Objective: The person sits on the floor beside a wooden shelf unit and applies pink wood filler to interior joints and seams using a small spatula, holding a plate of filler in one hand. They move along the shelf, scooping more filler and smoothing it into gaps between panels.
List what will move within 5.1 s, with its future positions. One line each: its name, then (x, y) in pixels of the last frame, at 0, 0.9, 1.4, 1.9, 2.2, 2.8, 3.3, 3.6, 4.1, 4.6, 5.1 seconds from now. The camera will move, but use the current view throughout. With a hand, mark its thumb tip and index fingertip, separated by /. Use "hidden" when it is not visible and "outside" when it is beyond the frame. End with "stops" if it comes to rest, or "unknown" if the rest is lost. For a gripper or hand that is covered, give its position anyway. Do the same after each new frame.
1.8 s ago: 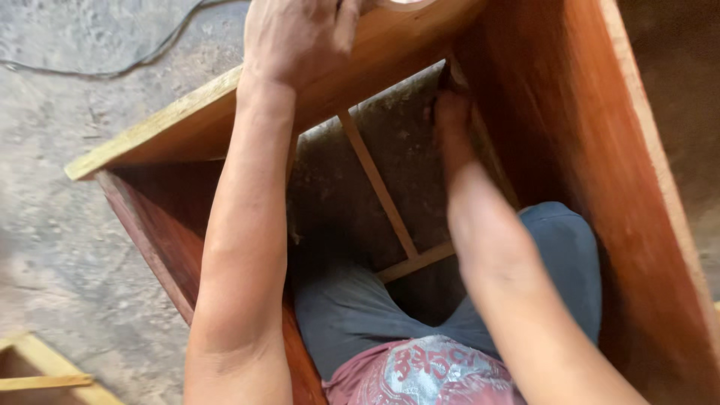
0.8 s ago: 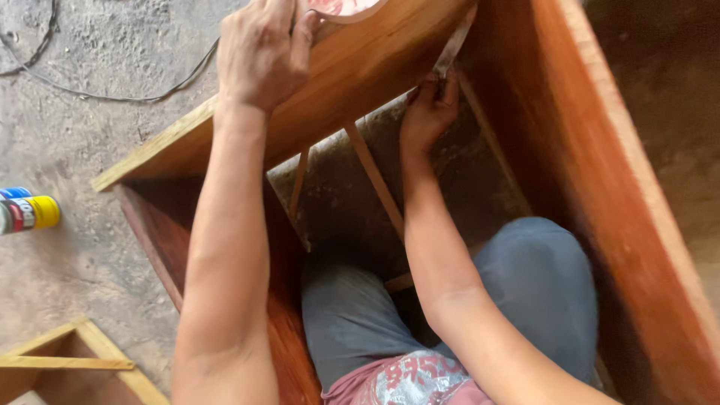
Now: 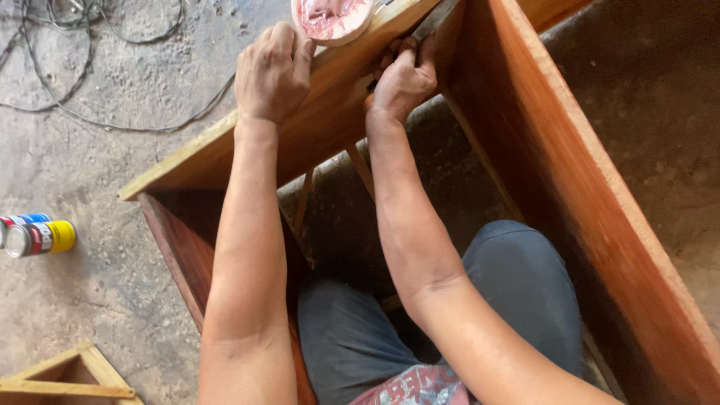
round white plate of pink filler: (334, 17) (339, 22) (338, 25) (333, 30) (334, 38) (342, 46) (263, 133) (217, 185) (141, 268) (157, 270) (214, 256)
small metal spatula knife: (429, 25) (442, 31) (448, 32) (426, 39) (434, 67) (431, 103) (455, 134) (398, 121) (352, 150) (323, 169) (318, 168)
left hand: (310, 38)/(291, 48) (313, 45)/(293, 54) (312, 46)/(293, 54) (310, 45)/(292, 53) (306, 49)/(291, 56) (313, 42)/(309, 52) unknown
right hand: (415, 50)/(412, 43) (432, 53)/(453, 34) (430, 54)/(439, 43) (415, 61)/(428, 51) (420, 73)/(433, 60) (426, 123)/(436, 103) (448, 117)/(456, 88) (437, 139)/(425, 134) (385, 153)/(377, 149) (354, 169)/(351, 167) (348, 168)/(345, 166)

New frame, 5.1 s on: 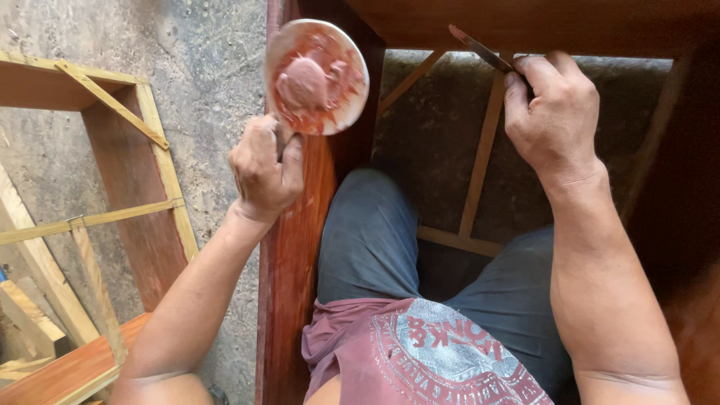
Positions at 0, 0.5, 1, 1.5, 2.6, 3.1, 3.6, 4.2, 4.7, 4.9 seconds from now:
round white plate of pink filler: (316, 78) (363, 117) (409, 210) (466, 400) outside outside outside outside outside outside
small metal spatula knife: (484, 52) (498, 108) (578, 402) outside outside outside outside outside outside outside
left hand: (292, 136)/(281, 124) (326, 143)/(319, 134) (371, 250)/(363, 231) (415, 397)/(420, 379) outside outside outside outside outside outside
right hand: (518, 76)/(517, 71) (524, 133)/(521, 124) outside outside outside outside outside outside outside outside

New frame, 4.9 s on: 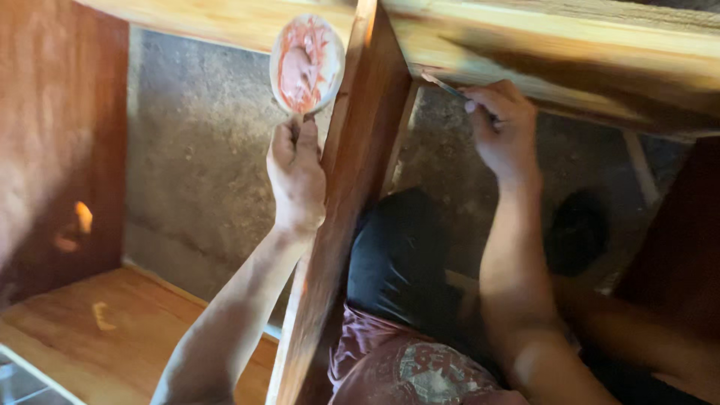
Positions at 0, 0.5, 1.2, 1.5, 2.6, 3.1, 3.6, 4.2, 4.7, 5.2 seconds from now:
round white plate of pink filler: (307, 65) (312, 73) (319, 69) stops
small metal spatula knife: (448, 88) (397, 58) (404, 63) (408, 65) (386, 81) (397, 48) (393, 41) (393, 37) (418, 79) (386, 63)
left hand: (310, 122)/(315, 131) (308, 132)/(309, 146) (314, 129)/(313, 147) (318, 129)/(317, 143) (319, 130)/(320, 141) (317, 130)/(317, 150) (318, 130)/(321, 144) (321, 128)/(322, 147) (319, 126)/(323, 143) (316, 126)/(324, 138)
right hand: (473, 99)/(465, 88) (422, 95)/(416, 69) (414, 90)/(409, 69) (420, 91)/(414, 68) (385, 97)/(384, 80) (416, 89)/(411, 59) (407, 85)/(407, 62) (412, 78)/(409, 54) (414, 89)/(412, 71) (385, 94)/(388, 62)

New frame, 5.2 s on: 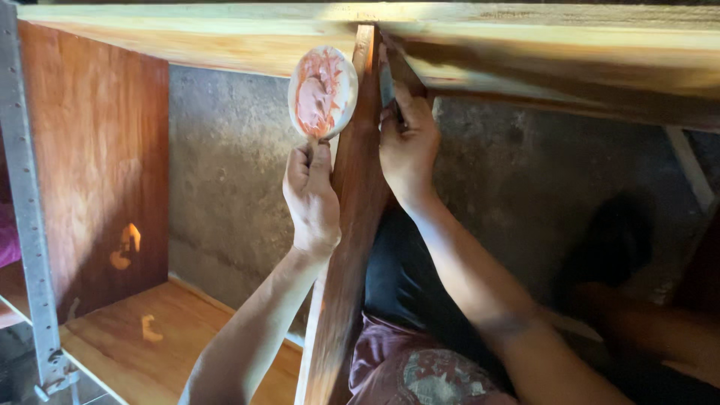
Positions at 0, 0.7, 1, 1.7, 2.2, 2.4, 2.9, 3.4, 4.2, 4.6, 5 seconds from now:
round white plate of pink filler: (323, 93) (323, 93) (324, 93) (325, 93) (324, 94) (322, 94) (320, 94) (329, 88) (336, 73) stops
small metal spatula knife: (387, 79) (406, 74) (391, 48) (400, 52) (395, 51) (396, 65) (377, 54) (430, 52) (438, 11) (433, 12) (438, 3)
left hand: (320, 146)/(328, 157) (321, 146)/(328, 160) (322, 147)/(328, 162) (321, 145)/(327, 162) (321, 145)/(327, 162) (320, 147)/(328, 157) (318, 148)/(327, 159) (330, 142)/(338, 146) (349, 127)/(353, 138) stops
right hand: (390, 109)/(389, 78) (418, 105)/(409, 70) (414, 87)/(404, 55) (425, 90)/(412, 59) (416, 87)/(404, 58) (407, 101)/(402, 70) (392, 109)/(391, 80) (461, 82)/(445, 51) (481, 22)/(452, 19) (479, 21)/(457, 21) (504, 3)/(465, 6)

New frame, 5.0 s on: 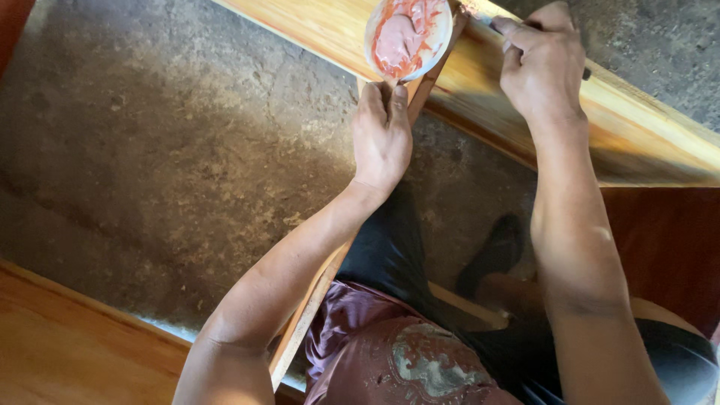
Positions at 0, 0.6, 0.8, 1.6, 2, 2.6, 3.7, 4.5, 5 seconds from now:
round white plate of pink filler: (408, 36) (410, 40) (411, 36) (408, 46) (408, 47) (410, 51) (397, 48) stops
small metal spatula knife: (484, 19) (487, 20) (502, 18) (508, 24) (503, 29) (493, 39) (454, 92) (482, 65) (476, 51)
right hand: (529, 42)/(505, 31) (523, 47)/(498, 33) (536, 41)/(515, 30) (527, 37)/(505, 19) (533, 44)/(513, 29) (535, 49)/(516, 38) (473, 124)/(460, 93) (503, 102)/(495, 83) (500, 68)/(493, 52)

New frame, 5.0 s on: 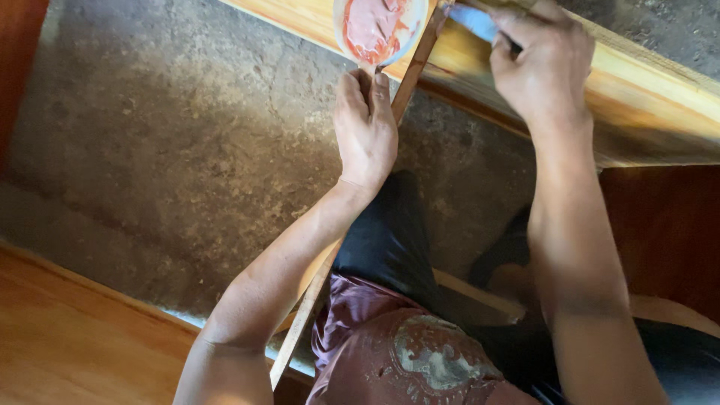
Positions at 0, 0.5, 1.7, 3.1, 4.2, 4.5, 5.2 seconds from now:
round white plate of pink filler: (379, 26) (378, 27) (405, 29) (369, 30) stops
small metal spatula knife: (474, 21) (462, 43) (434, 56) (407, 61) (403, 60) (419, 68) (406, 67)
left hand: (380, 76)/(372, 85) (382, 78)/(373, 85) (401, 84)/(382, 91) (355, 101)/(353, 105) stops
right hand: (502, 38)/(493, 20) (493, 54)/(488, 36) (469, 65)/(455, 64) (402, 90)/(411, 69) (410, 92)/(418, 76) (415, 96)/(418, 74) (413, 99)/(418, 72)

